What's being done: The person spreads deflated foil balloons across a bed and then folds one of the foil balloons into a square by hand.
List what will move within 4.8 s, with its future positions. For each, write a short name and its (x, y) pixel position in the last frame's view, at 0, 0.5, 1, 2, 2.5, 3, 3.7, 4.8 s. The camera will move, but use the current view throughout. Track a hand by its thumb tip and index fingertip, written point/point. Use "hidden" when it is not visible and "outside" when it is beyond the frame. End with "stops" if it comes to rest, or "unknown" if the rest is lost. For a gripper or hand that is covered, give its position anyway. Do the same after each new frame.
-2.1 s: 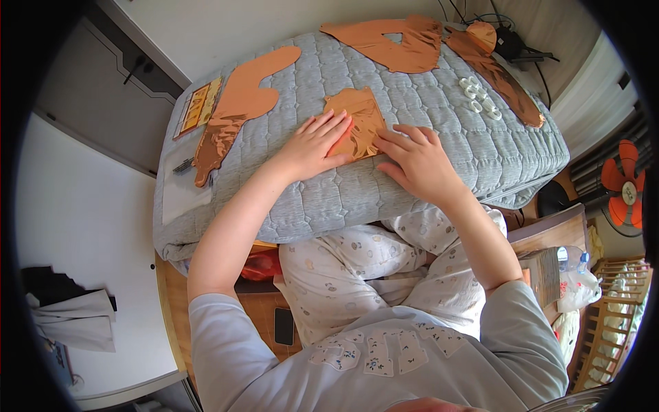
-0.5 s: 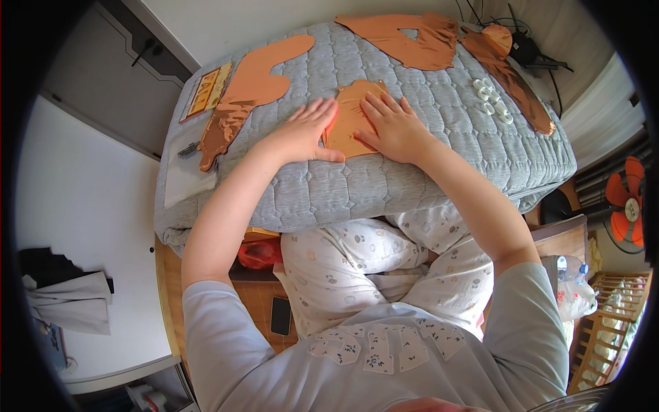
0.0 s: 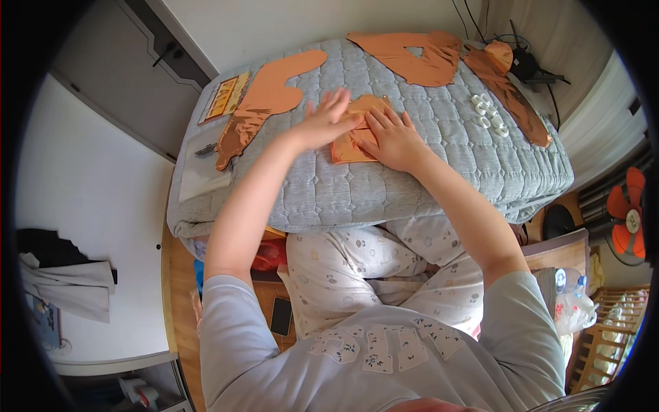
folded copper foil balloon: (360, 131) (379, 130) (376, 131) (375, 132) (377, 134) (377, 132) (379, 132) (389, 176)
left hand: (362, 138)/(346, 97) (391, 139)/(377, 109) (387, 142)/(374, 111) (389, 147)/(373, 112) (391, 150)/(374, 113) (391, 154)/(374, 113) (378, 138)/(370, 112) (369, 146)/(367, 136)
right hand: (362, 142)/(371, 113) (390, 131)/(388, 107) (410, 160)/(409, 151) (402, 161)/(405, 159) (409, 161)/(406, 145) (406, 192)/(400, 167) (403, 149)/(392, 135) (408, 151)/(407, 122)

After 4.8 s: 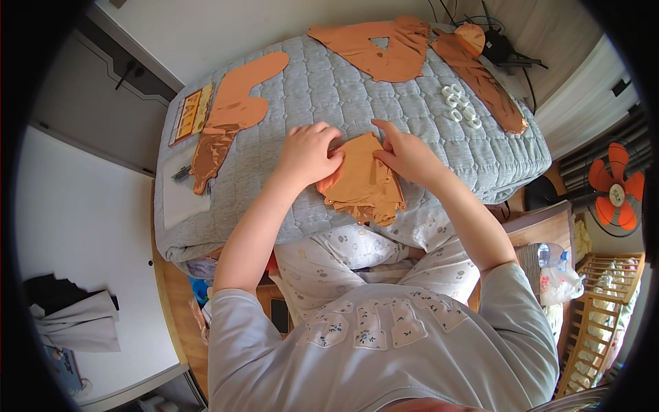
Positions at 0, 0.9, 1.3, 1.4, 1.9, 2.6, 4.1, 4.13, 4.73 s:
left hand: (339, 152)/(335, 141) (361, 164)/(365, 130) (360, 160)/(364, 131) (359, 159)/(364, 131) (361, 159)/(366, 129) (359, 158)/(367, 128) (364, 168)/(377, 139) (364, 169)/(378, 139) (368, 190)/(377, 139)
right hand: (378, 154)/(374, 123) (388, 150)/(377, 141) (380, 149)/(372, 143) (379, 150)/(373, 144) (377, 153)/(367, 147) (386, 163)/(373, 153) (385, 182)/(375, 165) (385, 185)/(374, 168) (388, 198)/(380, 187)

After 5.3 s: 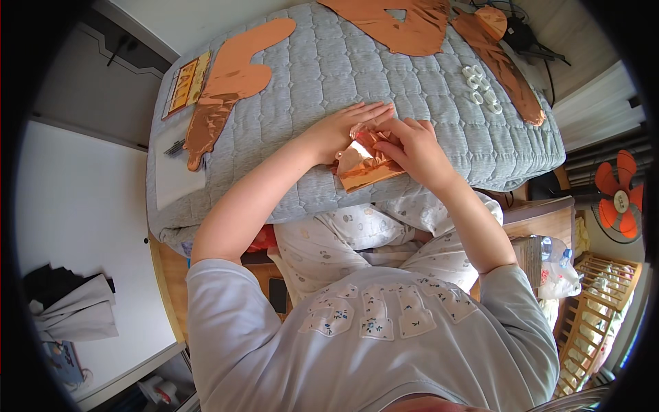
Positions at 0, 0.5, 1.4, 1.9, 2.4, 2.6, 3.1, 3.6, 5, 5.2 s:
folded copper foil balloon: (368, 159) (370, 156) (370, 155) (372, 158) (387, 141) (387, 143) (388, 146) (387, 142) (380, 138) (380, 138)
left hand: (375, 146)/(394, 111) (368, 138)/(392, 117) (368, 136)/(398, 127) (360, 140)/(381, 121) (373, 131)/(373, 105) (369, 127)/(380, 103) (383, 134)/(397, 109) (385, 134)/(400, 110) (340, 165)/(373, 121) (345, 161)/(373, 119)
right hand: (382, 147)/(382, 132) (387, 146)/(391, 132) (393, 163)/(391, 151) (398, 165)/(393, 143) (399, 144)/(395, 136) (399, 147)/(396, 138) (401, 169)/(395, 142) (404, 171)/(398, 160) (390, 145)/(386, 138) (390, 143)/(385, 136)

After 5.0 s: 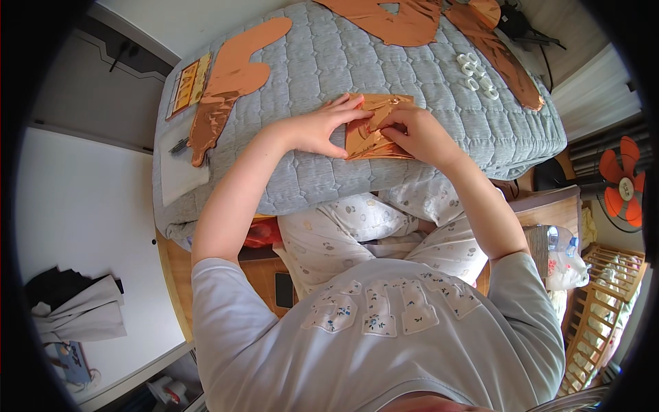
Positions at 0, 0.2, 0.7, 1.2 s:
left hand: (340, 156)/(370, 112) (344, 151)/(370, 109) (385, 181)/(377, 139) (379, 178)/(374, 147)
right hand: (388, 133)/(383, 127) (387, 132)/(382, 125) (390, 135)/(384, 114) (404, 180)/(394, 142)

